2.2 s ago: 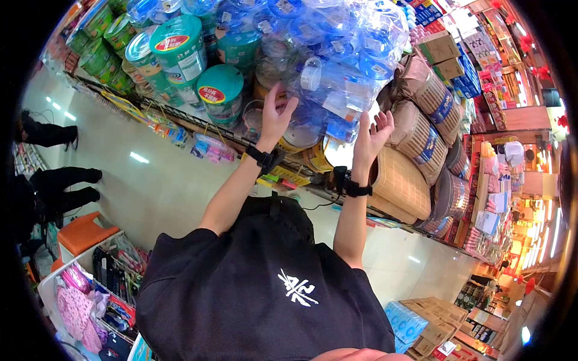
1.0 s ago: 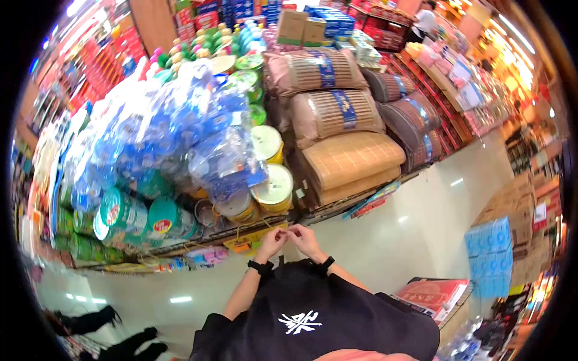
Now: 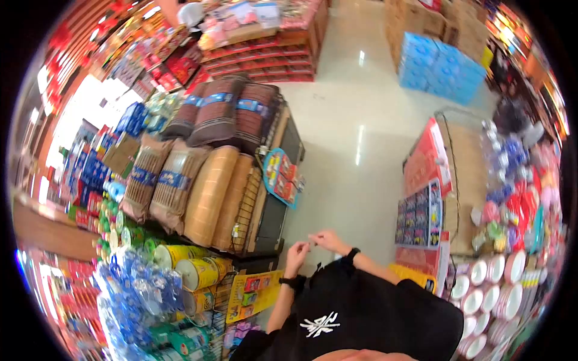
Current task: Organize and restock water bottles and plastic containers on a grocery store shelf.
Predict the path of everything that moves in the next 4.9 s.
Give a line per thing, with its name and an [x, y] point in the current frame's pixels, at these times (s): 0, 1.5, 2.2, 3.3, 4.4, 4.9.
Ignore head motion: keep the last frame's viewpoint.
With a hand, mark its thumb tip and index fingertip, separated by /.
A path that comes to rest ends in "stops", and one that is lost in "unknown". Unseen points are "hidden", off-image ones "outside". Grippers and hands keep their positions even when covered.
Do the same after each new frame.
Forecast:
blue-lidded water bottle in plastic wrap: [499, 193] [499, 193] [499, 193] [497, 192] [491, 180] [482, 170]
left hand: [308, 242]/[309, 242] [372, 166]/[374, 164] [434, 153]/[435, 153] [459, 159]/[458, 159] [477, 176]/[477, 170] [480, 165]/[481, 152]
right hand: [311, 236]/[315, 240] [376, 163]/[379, 162] [437, 151]/[437, 151] [508, 180]/[510, 194] [502, 178]/[506, 173] [500, 165]/[504, 159]

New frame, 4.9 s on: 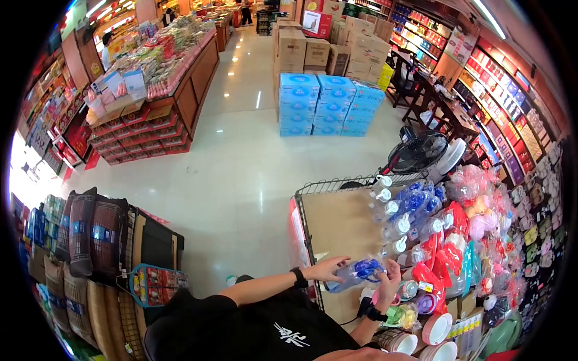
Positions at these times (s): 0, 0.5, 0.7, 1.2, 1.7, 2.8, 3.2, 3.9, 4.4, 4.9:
blue-lidded water bottle in plastic wrap: [356, 273] [329, 280] [316, 277] [294, 263] [285, 269] [243, 291] [231, 301] [216, 320] [193, 332] [187, 341]
left hand: [345, 278]/[350, 255] [323, 286]/[325, 268] [311, 281]/[312, 265] [290, 267]/[284, 253] [282, 272]/[278, 259] [232, 298]/[232, 285] [220, 311]/[219, 295] [206, 330]/[204, 317] [185, 341]/[183, 330] [179, 350]/[178, 341]
right hand: [380, 270]/[389, 257] [359, 269]/[364, 256] [355, 264]/[358, 257] [294, 272]/[301, 258] [283, 275]/[292, 259] [238, 299]/[241, 283] [225, 312]/[227, 294] [211, 331]/[211, 314] [188, 342]/[184, 325] [181, 352]/[174, 334]

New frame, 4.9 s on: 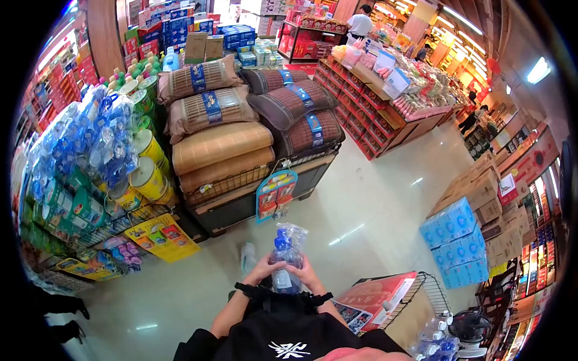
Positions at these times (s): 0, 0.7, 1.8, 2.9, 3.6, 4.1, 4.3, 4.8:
blue-lidded water bottle in plastic wrap: [285, 261] [220, 236] [134, 236] [105, 226] [96, 198] [97, 188] [98, 184] [97, 181]
left hand: [284, 261]/[283, 253] [217, 238]/[214, 233] [132, 241]/[133, 238] [104, 233]/[104, 226] [98, 206]/[94, 199] [97, 194]/[92, 187] [97, 192]/[94, 186] [94, 190]/[96, 189]
right hand: [287, 265]/[294, 248] [219, 240]/[223, 223] [132, 241]/[137, 225] [103, 235]/[108, 219] [98, 205]/[100, 190] [99, 198]/[100, 183] stops

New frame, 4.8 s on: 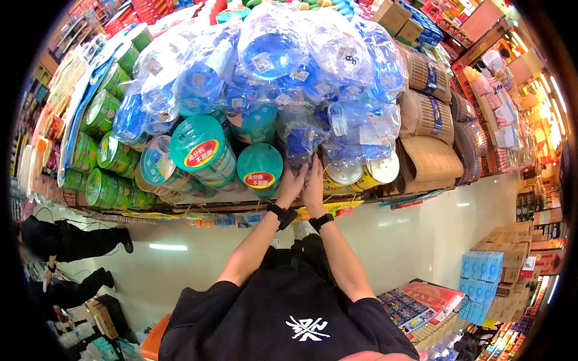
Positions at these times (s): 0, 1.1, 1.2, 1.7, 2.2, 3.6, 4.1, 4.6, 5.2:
left hand: [306, 163]/[294, 154] [308, 182]/[287, 170] [306, 185]/[286, 173] [303, 200]/[297, 189] [351, 238]/[346, 240] [418, 295]/[414, 295] [436, 289]/[432, 287] [444, 297]/[441, 297] [451, 326]/[449, 325]
right hand: [303, 173]/[317, 153] [301, 177]/[319, 160] [301, 179]/[319, 162] [306, 201]/[313, 190] [344, 255]/[345, 253] [420, 301]/[421, 299] [439, 292]/[439, 291] [445, 299]/[444, 298] [450, 329]/[449, 329]

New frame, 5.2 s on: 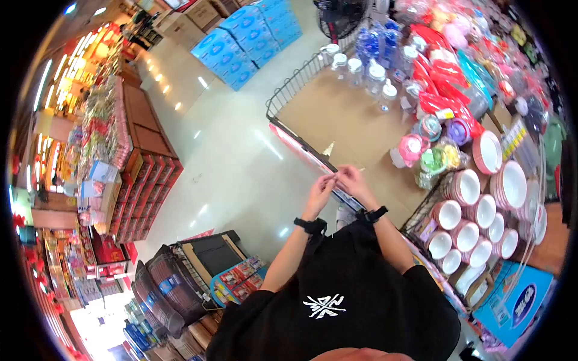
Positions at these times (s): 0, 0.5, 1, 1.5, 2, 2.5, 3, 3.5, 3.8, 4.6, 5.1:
small clear bottle with white lid: [387, 97] [387, 97] [389, 101] [391, 101] [370, 115] [355, 162] [340, 182] [336, 194] [334, 196] [305, 236] [301, 261]
left hand: [337, 177]/[338, 172] [349, 158]/[349, 156] [340, 161]/[339, 161] [338, 159]/[337, 157] [343, 152]/[339, 148] [350, 163]/[348, 152] [339, 182]/[339, 177] [332, 192]/[334, 188] [329, 194]/[331, 189] [298, 238]/[301, 231] [291, 266]/[298, 262]
right hand: [345, 169]/[345, 162] [386, 109]/[399, 105] [381, 99]/[396, 93] [384, 103]/[392, 95] [365, 120]/[369, 106] [355, 158]/[354, 151] [342, 178]/[341, 174] [335, 190]/[333, 184] [333, 193]/[331, 186] [299, 238]/[293, 230] [294, 267]/[291, 260]

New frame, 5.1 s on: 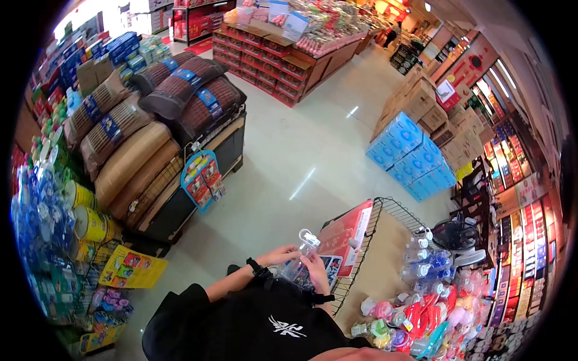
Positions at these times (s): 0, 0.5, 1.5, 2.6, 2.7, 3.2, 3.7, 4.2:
small clear bottle with white lid: [300, 256] [261, 256] [162, 274] [118, 307] [115, 309] [106, 327] [108, 332] [77, 312]
left hand: [299, 251]/[298, 254] [259, 249]/[263, 249] [153, 273]/[158, 272] [113, 308]/[116, 305] [109, 310]/[112, 307] [104, 327]/[105, 323] [104, 331]/[107, 326] [79, 316]/[77, 309]
right hand: [302, 254]/[303, 249] [262, 253]/[264, 242] [157, 269]/[155, 260] [114, 307]/[113, 300] [111, 308]/[111, 301] [102, 327]/[101, 319] [103, 332]/[103, 320] [76, 315]/[72, 301]

